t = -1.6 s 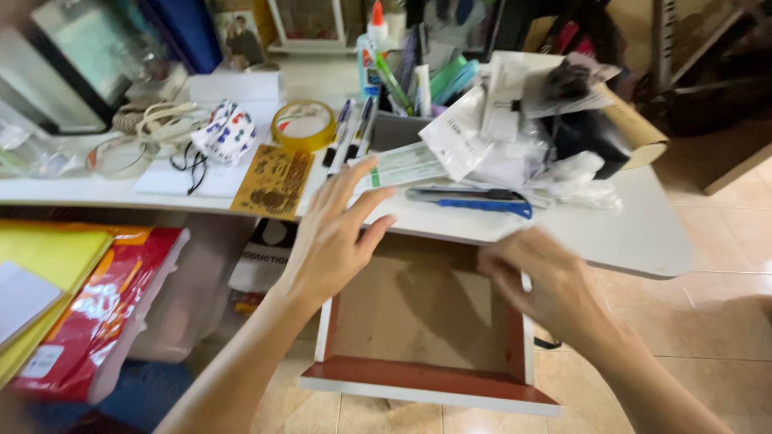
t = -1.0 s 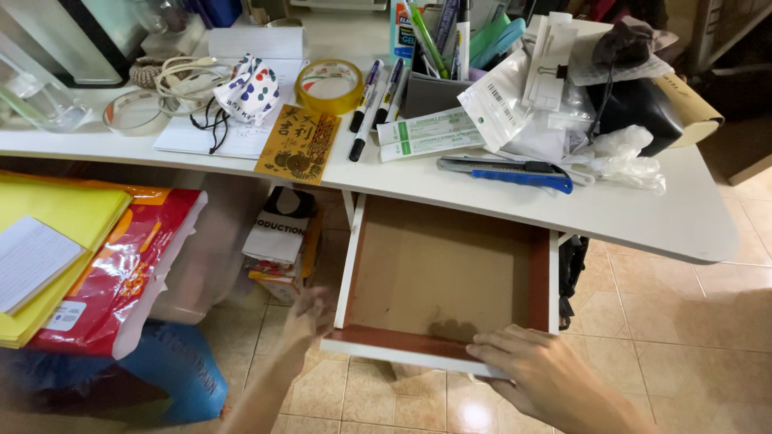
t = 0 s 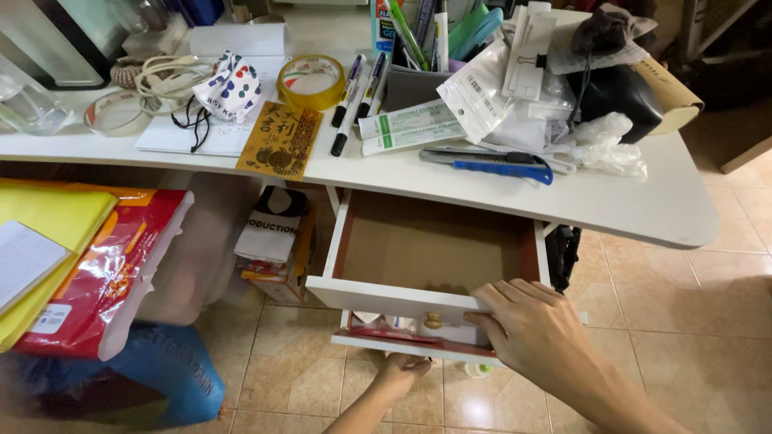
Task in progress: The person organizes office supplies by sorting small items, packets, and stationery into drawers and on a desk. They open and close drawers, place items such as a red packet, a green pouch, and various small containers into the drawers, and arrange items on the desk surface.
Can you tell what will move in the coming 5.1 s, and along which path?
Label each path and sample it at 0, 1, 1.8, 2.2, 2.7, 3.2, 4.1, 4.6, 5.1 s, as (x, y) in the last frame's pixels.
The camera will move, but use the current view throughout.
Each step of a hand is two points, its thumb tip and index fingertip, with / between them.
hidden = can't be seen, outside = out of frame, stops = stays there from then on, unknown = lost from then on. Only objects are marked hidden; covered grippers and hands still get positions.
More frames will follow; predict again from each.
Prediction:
empty white drawer with brown interior: (434, 263) (440, 220) stops
white drawer holding small items: (416, 336) (424, 302) (421, 296) stops
clear plastic packet: hidden (451, 286) (448, 282) (448, 285) (446, 291) (448, 284) (455, 269) (455, 265) (449, 264)
white plug adapter: (365, 317) (365, 317) (372, 300) (372, 285) hidden hidden hidden (371, 283) (365, 281)
white roll in plastic wrap: (402, 322) (402, 322) (400, 306) (407, 293) (411, 302) (414, 294) (401, 295) (398, 285) (398, 285)
left hand: (428, 363)/(427, 350) (425, 373)/(409, 368) (364, 304)/(371, 288) (366, 285)/(370, 269) (394, 308)/(401, 277) (401, 308)/(408, 277) (364, 289)/(366, 274) (369, 298)/(367, 276) (380, 324)/(378, 318)
right hand: (474, 317)/(487, 304) (473, 231)/(465, 229) (410, 300)/(414, 289) (421, 286)/(424, 280) (447, 289)/(459, 257) (446, 307)/(446, 274) (414, 299)/(417, 273) (424, 284)/(419, 266) (430, 338)/(427, 332)

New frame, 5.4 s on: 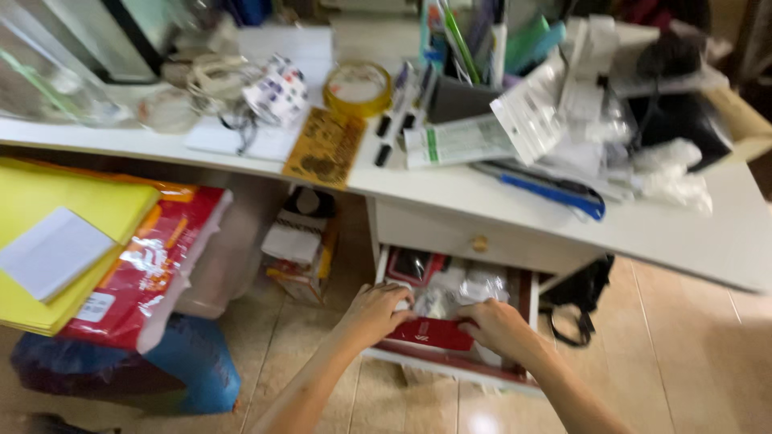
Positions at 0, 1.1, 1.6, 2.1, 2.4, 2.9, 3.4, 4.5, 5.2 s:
red Standard Chartered envelope: (432, 333) (313, 67) (302, 83) stops
blue utility knife: (540, 188) (530, 179) (548, 206) (446, 319) (415, 341) (415, 335) (423, 336) stops
slim white wrapped tool: (585, 182) (585, 182) (585, 182) (585, 182) (585, 182) (585, 182) (585, 182) (419, 337) (436, 345)
left hand: (415, 315)/(410, 301) (308, 110)/(287, 63) (441, 177)/(438, 122) (448, 183)/(448, 152) (421, 230)/(427, 217) (428, 240)/(435, 230) (475, 183)/(474, 134) (474, 206)/(470, 192) (473, 200)/(467, 185)
right hand: (460, 327)/(453, 318) (534, 180)/(545, 157) (559, 223)/(563, 194) (450, 313)/(438, 314) (426, 337)/(419, 329) (441, 335)/(430, 325) (503, 255)/(510, 251) (453, 342)/(442, 335) (456, 341)/(457, 330)

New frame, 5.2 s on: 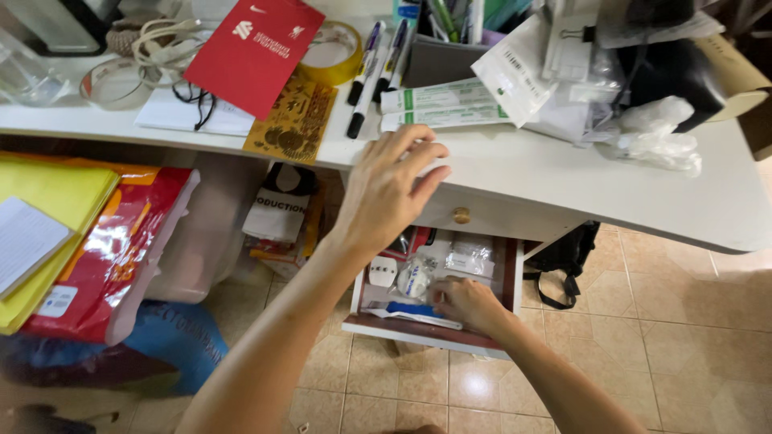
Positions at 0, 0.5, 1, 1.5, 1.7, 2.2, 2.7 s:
green and white syringe packets: (442, 105) (442, 105) (442, 105) (452, 116) (450, 127) (498, 274) (454, 307)
left hand: (446, 170)/(439, 155) (444, 134)/(443, 117) (428, 107)/(423, 73) (443, 120)/(444, 99) (437, 124)/(444, 120) (498, 282)/(508, 270) (471, 309)/(466, 291)
right hand: (442, 311)/(443, 299) (464, 268)/(468, 238) (459, 280)/(462, 261) (542, 175)/(541, 157) (551, 173)/(554, 146) (544, 238)/(545, 206) (515, 297)/(516, 280)

